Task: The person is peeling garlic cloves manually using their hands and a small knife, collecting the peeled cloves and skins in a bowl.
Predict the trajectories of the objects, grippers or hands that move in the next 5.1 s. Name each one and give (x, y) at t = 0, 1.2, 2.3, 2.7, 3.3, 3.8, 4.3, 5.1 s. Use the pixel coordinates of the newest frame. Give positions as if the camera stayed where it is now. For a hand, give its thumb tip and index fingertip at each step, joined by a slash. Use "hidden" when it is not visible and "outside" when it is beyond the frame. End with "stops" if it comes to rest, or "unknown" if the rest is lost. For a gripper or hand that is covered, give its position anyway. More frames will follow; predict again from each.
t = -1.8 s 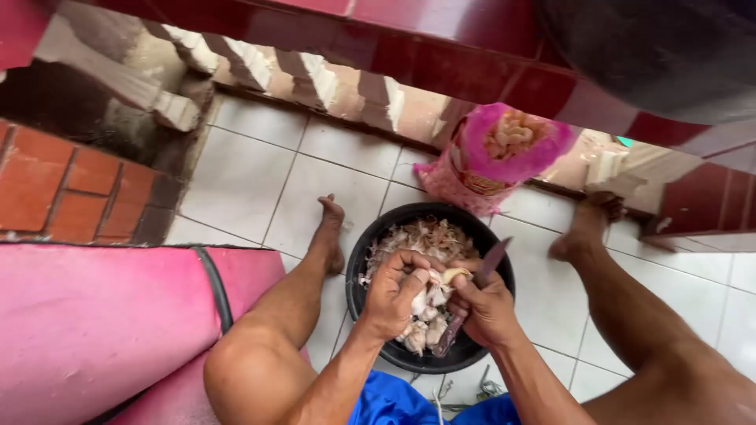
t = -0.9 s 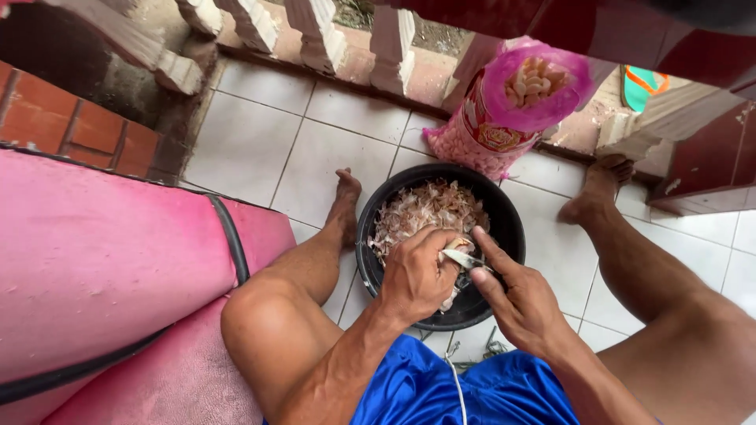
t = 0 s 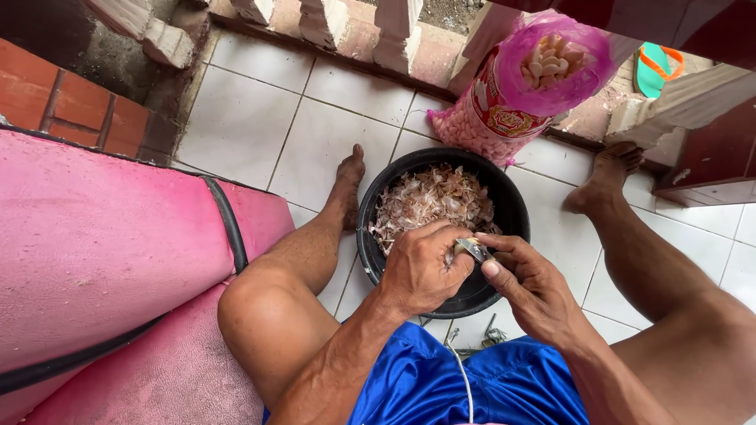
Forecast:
small knife: (481, 253) (513, 278) (521, 256) (518, 267) (518, 277) (521, 269) (520, 260) (530, 273)
garlic clove: (470, 242) (489, 250) (489, 237) (488, 241) (488, 252) (489, 244) (481, 245) (496, 252)
left hand: (463, 244)/(473, 239) (486, 251)/(496, 236) (486, 240)/(487, 239) (490, 252)/(484, 242) (483, 247)/(478, 252) (448, 217)/(460, 220) (476, 237)/(477, 246) (469, 232)/(473, 243)
right hand: (487, 262)/(470, 232) (510, 247)/(502, 245) (510, 227)/(503, 210) (495, 240)/(490, 242) (496, 248)/(493, 252) (486, 254)/(484, 235) (480, 254)/(487, 238) (499, 259)/(496, 232)

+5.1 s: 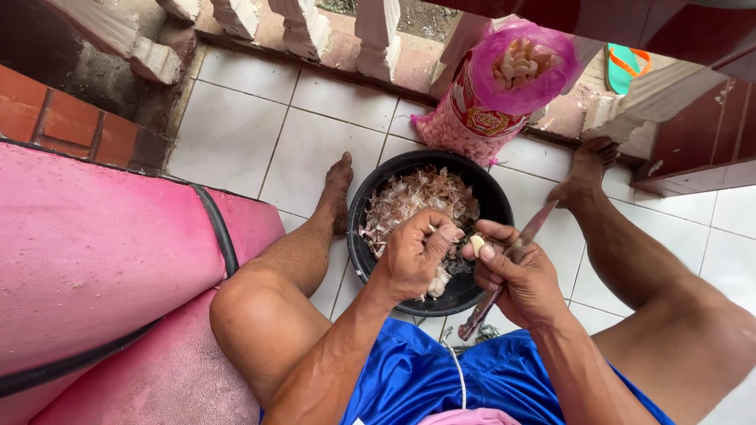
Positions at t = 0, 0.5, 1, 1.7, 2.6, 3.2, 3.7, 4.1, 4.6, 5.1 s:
small knife: (510, 262) (505, 259) (542, 102) (487, 256) (490, 262) (495, 268) (497, 262) (496, 263) (494, 268) (504, 263)
garlic clove: hidden hidden hidden (452, 237) (458, 245) (462, 242) (461, 248) (466, 240) (466, 241) (474, 243)
left hand: (449, 225)/(453, 235) (442, 234)/(457, 221) (446, 230)/(442, 226) (452, 245)/(455, 234) (450, 237)/(450, 241) (467, 245)/(457, 229) (450, 242)/(453, 252) (455, 234)/(459, 246) (456, 233)/(459, 245) (424, 229)/(426, 228)
right hand: (480, 251)/(477, 225) (486, 244)/(475, 221) (521, 105)/(532, 110) (459, 240)/(450, 232) (457, 251)/(453, 237) (469, 249)/(466, 239) (458, 254)/(461, 238) (470, 246)/(468, 243) (468, 247)/(464, 243) (478, 248)/(474, 234)

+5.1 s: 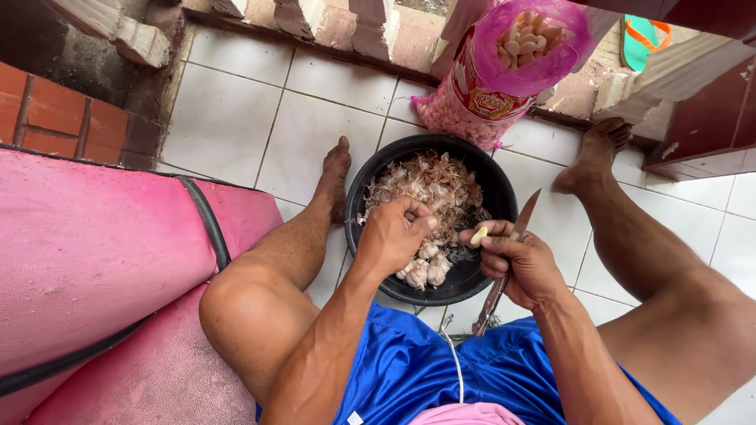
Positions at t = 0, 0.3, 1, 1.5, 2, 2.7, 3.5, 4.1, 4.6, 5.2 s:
small knife: (509, 256) (541, 183) (501, 209) (464, 232) (461, 242) (461, 254) (495, 270) (488, 265) (499, 244) (503, 246)
garlic clove: hidden hidden (445, 206) (458, 222) (461, 231) (465, 243) (465, 243) (456, 241) (456, 232) (458, 226)
left hand: (426, 221)/(427, 220) (421, 224)/(420, 215) (447, 214)/(453, 203) (457, 228)/(461, 216) (459, 237)/(467, 225) (459, 256)/(468, 249) (468, 253)/(473, 232) (463, 253)/(465, 230) (457, 245)/(450, 227) (458, 233)/(462, 209)
right hand: (482, 241)/(478, 226) (509, 160)/(514, 161) (484, 213)/(466, 192) (474, 241)/(459, 208) (469, 246)/(459, 227) (468, 260)/(462, 250) (489, 238)/(484, 241) (487, 237)/(479, 239) (458, 239)/(461, 227) (467, 235)/(466, 227)

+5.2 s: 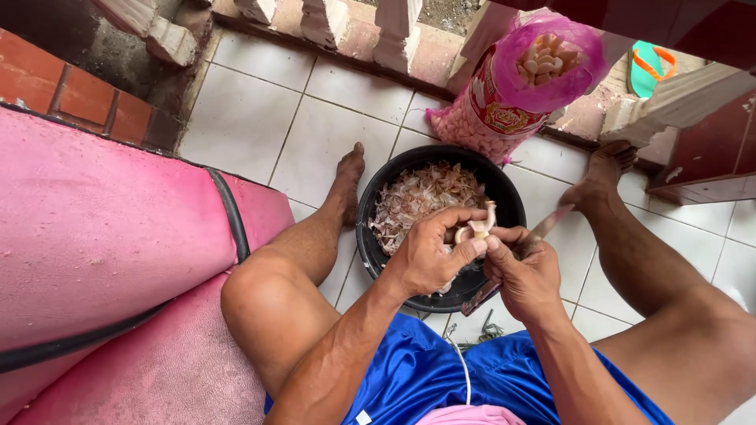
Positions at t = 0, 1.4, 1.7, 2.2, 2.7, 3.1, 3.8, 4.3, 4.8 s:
small knife: (520, 253) (521, 253) (545, 219) (502, 216) (517, 254) (515, 255) (513, 260) (511, 253) (516, 252)
garlic clove: (478, 230) (480, 237) (505, 206) hidden hidden hidden hidden hidden hidden
garlic clove: hidden hidden hidden (445, 209) (484, 236) stops
left hand: (481, 236)/(484, 214) (469, 221)/(473, 226) (439, 218)/(432, 206) (451, 225)/(452, 209) (485, 238)/(488, 234) (470, 221)/(475, 223) (478, 230)/(472, 234) (469, 219)/(476, 214) (470, 220)/(471, 208)
right hand: (485, 240)/(484, 233) (484, 247)/(494, 230) (504, 204)/(515, 198) (474, 201)/(476, 192) (493, 235)/(486, 227) (487, 238)/(481, 228) (488, 238)/(483, 228) (480, 246)/(487, 227) (487, 240)/(487, 224)

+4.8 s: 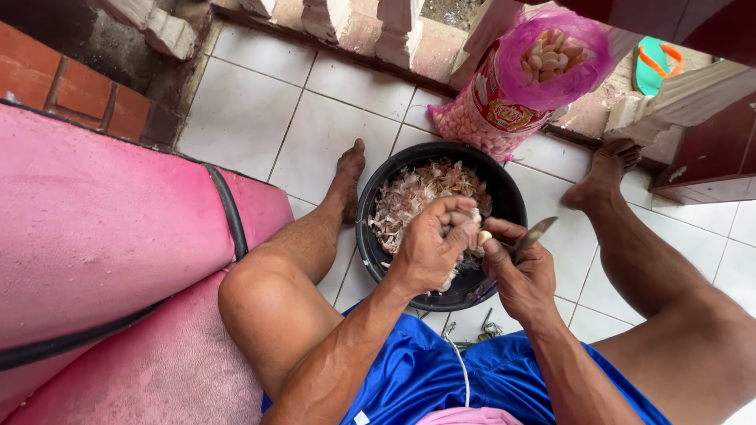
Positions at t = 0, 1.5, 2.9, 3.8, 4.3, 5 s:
small knife: (517, 251) (500, 241) (511, 248) (526, 252) (524, 249) (521, 259)
garlic bulb: hidden (478, 227) (480, 232) (494, 230) (497, 221) (494, 233)
left hand: (471, 219)/(472, 206) (469, 208)/(472, 226) (465, 216)/(469, 220) (461, 210)/(468, 200) (485, 230)/(482, 230) (487, 239)/(488, 229)
right hand: (488, 239)/(488, 223) (475, 228)/(469, 218) (483, 247)/(485, 216) (503, 234)/(500, 211) (494, 231)/(512, 215) (495, 242)/(502, 223)

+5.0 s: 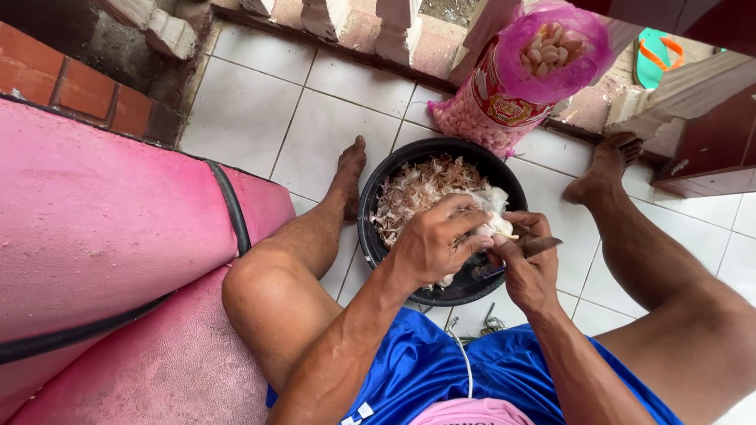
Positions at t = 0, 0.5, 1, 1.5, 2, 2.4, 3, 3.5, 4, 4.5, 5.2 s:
small knife: (522, 253) (529, 242) (536, 230) (544, 218) (481, 253) (491, 226) (479, 234) (481, 241) (478, 246) (482, 262) (503, 268)
garlic bulb: (495, 227) (486, 235) (489, 226) (517, 195) hidden hidden hidden hidden hidden hidden hidden
garlic clove: hidden hidden hidden hidden (456, 201) (462, 212) (470, 216) (476, 227) (481, 235) (477, 249) (490, 244)
left hand: (488, 232)/(489, 222) (481, 237)/(480, 226) (475, 221)/(484, 220) (450, 204)/(456, 194) (469, 208)/(458, 189) (475, 223)/(479, 196) (469, 226)/(477, 208) (479, 236)/(486, 220) (484, 246)/(489, 233) (485, 261)/(488, 260) (493, 251)/(501, 239)
right hand: (496, 236)/(503, 217) (490, 236)/(487, 217) (500, 223)/(487, 210) (528, 192)/(516, 177) (451, 247)/(462, 227) (508, 226)/(491, 207) (492, 241)/(482, 202) (493, 249)/(478, 230) (482, 256)/(477, 243) (492, 272)/(488, 265) (497, 254)/(494, 247)

